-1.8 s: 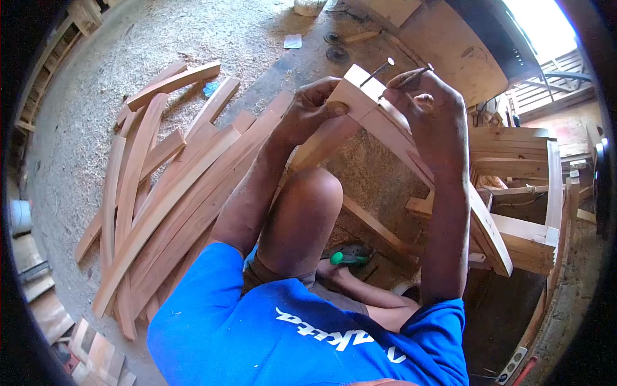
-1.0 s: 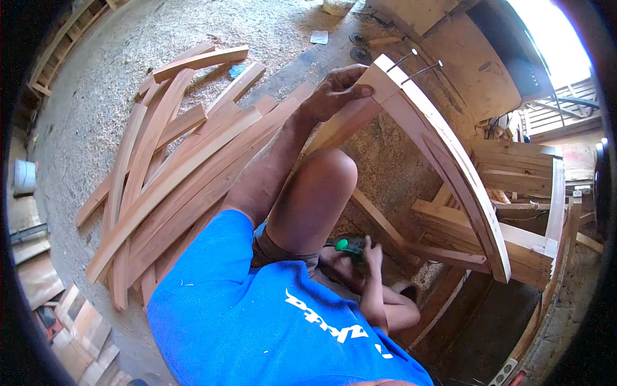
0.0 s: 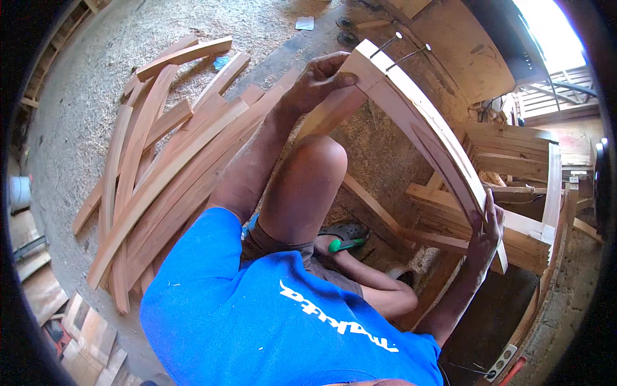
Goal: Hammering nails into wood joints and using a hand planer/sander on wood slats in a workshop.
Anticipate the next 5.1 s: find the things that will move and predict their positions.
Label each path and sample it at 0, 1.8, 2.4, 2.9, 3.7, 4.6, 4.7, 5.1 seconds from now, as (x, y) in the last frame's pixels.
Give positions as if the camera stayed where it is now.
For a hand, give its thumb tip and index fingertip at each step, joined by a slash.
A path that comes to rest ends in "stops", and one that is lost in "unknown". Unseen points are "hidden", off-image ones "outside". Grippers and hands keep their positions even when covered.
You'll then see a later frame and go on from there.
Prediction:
curved wooden frame: (436, 137) (414, 121) (420, 121) (425, 128) (415, 126) (433, 138) (423, 134) (442, 148)
green-handled claw hammer: (348, 244) (363, 241) (501, 167) (492, 62) (414, 88) (560, 80) (436, 99) (548, 160)
left hand: (353, 79)/(362, 66) (369, 88)/(378, 72) (366, 87)/(376, 70) (360, 85)/(371, 69) (358, 85)/(369, 71) (364, 87)/(376, 72) (361, 86)/(373, 73) (377, 96)/(383, 69)
right hand: (478, 211)/(491, 191) (381, 275)/(381, 279) (514, 224)/(514, 204) (519, 136)/(527, 109) (505, 134)/(505, 115) (521, 132)/(521, 120) (455, 136)/(464, 108) (532, 185)/(545, 156)

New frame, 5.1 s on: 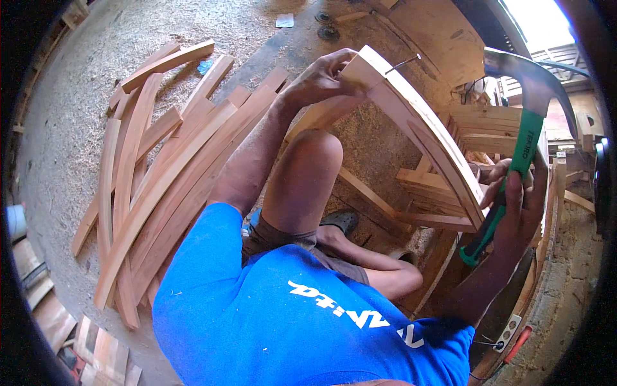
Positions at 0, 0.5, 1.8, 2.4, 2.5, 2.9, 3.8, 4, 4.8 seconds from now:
curved wooden frame: (429, 135) (437, 141) (428, 135) (425, 153) (425, 156) (428, 165) outside (476, 43) (444, 117)
green-handled claw hammer: (523, 150) (551, 200) (481, 150) (332, 227) (334, 231) (340, 233) stops
left hand: (365, 91)/(368, 65) (368, 99)/(370, 69) (364, 99)/(366, 69) (320, 69)/(327, 64) (321, 70)/(326, 68) (313, 65)/(308, 80) unknown
right hand: (515, 165)/(525, 137) (544, 165)/(550, 157) (466, 171)/(479, 141) (326, 215)/(333, 213) (332, 214)/(338, 210) (458, 211)/(451, 192) (561, 79)/(539, 48) (548, 45)/(520, 25) (483, 188)/(479, 152)

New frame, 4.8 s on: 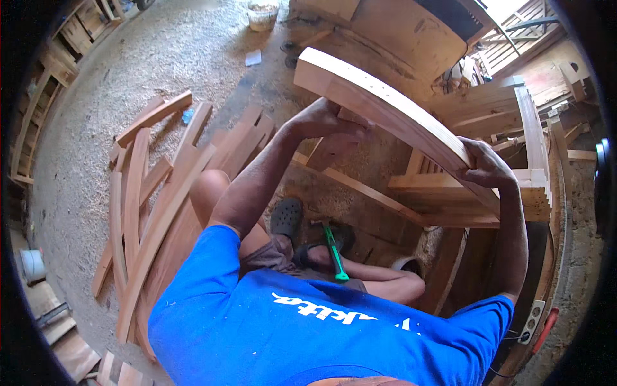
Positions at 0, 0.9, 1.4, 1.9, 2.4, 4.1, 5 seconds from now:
curved wooden frame: (400, 114) (392, 130) (368, 104) (362, 97) (353, 89) (380, 131) (383, 149)
left hand: (362, 133)/(364, 105) (355, 132)/(349, 117) (330, 108)/(337, 96) (320, 100)/(331, 93) (313, 96)/(320, 89) (292, 121)/(289, 116) (365, 163)/(368, 144)
right hand: (463, 177)/(452, 139) (458, 188)/(469, 169) (412, 271)/(415, 268) (405, 275)/(406, 270) (405, 273)/(408, 266) (444, 253)/(447, 248) (390, 122)/(392, 118)

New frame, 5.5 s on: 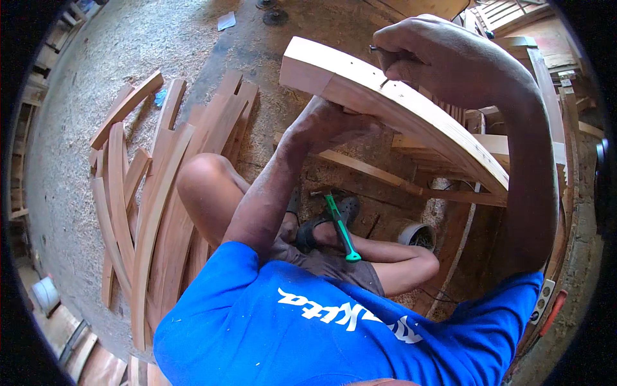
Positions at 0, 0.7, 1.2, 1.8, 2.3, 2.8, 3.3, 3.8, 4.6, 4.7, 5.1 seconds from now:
curved wooden frame: (410, 114) (426, 112) (424, 113) (415, 116) (403, 116) (417, 117) (430, 120) (425, 117) (428, 124) (429, 125) (426, 115)
green-handled claw hammer: (340, 225) (340, 225) (340, 225) (340, 225) (340, 225) (340, 225) (340, 225) (348, 212) (583, 171) (576, 172) (485, 130)
steel nail: (385, 83) (395, 78) (414, 82) stops
steel nail: (375, 48) (383, 43) (452, 91) (441, 95) (433, 101) (430, 99) (444, 101) stops
left hand: (376, 128)/(371, 97) (380, 106)/(377, 71) (372, 118)/(369, 83) (376, 119)/(371, 86) (370, 125)/(371, 88) (375, 117)/(371, 82) (369, 113)/(366, 86) (369, 116)/(362, 89) (370, 125)/(366, 94) (371, 121)/(367, 91) (363, 112)/(358, 77)
right hand: (388, 71)/(403, 64) (385, 58)/(393, 55) (435, 70)/(428, 55) (433, 79)/(429, 72) (417, 82)/(422, 83) (413, 71)/(424, 72) (417, 150)/(419, 145) (345, 216)/(353, 205) (556, 152)/(566, 109) (545, 151)/(560, 111) (458, 124)/(464, 110)

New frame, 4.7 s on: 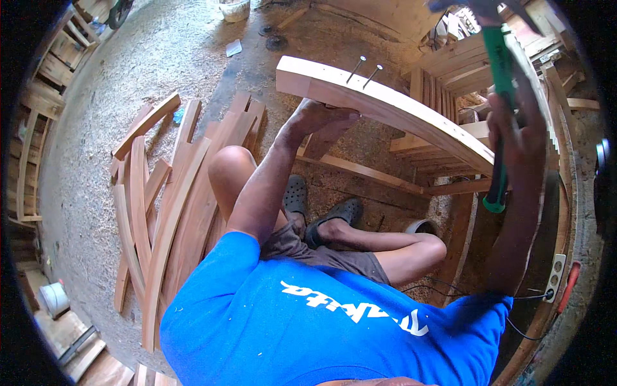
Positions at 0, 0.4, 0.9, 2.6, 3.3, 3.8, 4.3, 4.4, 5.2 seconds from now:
curved wooden frame: (405, 114) (399, 104) (398, 110) (414, 107) (417, 111) (416, 110) (404, 108) (398, 107) (395, 99)
green-handled claw hammer: (502, 87) (438, 99) (436, 99) (374, 158) (394, 170) (425, 152) (493, 111) (408, 99) (455, 162)
left hand: (355, 116)/(350, 94) (347, 109)/(339, 82) (322, 99)/(322, 52) (325, 87)/(323, 54) (327, 92)/(324, 57) (332, 92)/(328, 57) (322, 94)/(318, 62) (326, 93)/(325, 60) (321, 93)/(326, 56)
right hand: (487, 95)/(497, 61) (424, 104)/(430, 94) (423, 109)/(428, 97) (369, 155)/(377, 140) (386, 178)/(391, 166) unknown

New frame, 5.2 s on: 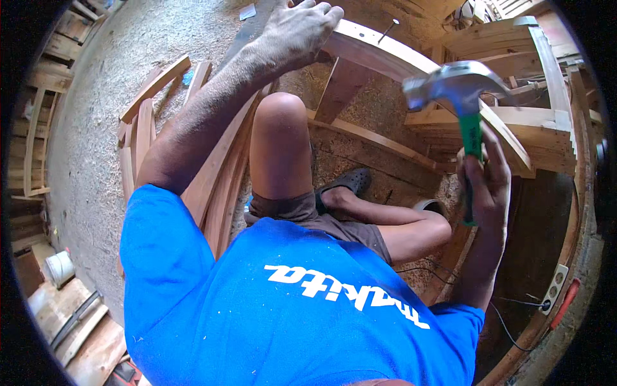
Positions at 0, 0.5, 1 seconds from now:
curved wooden frame: (410, 66) (439, 84) (442, 89)
green-handled claw hammer: (469, 135) (454, 149) (418, 131)
left hand: (330, 53)/(336, 16) (346, 60)/(344, 30) (352, 63)/(344, 33)
right hand: (467, 157)/(473, 121) (453, 162)/(456, 136) (417, 141)/(416, 127)

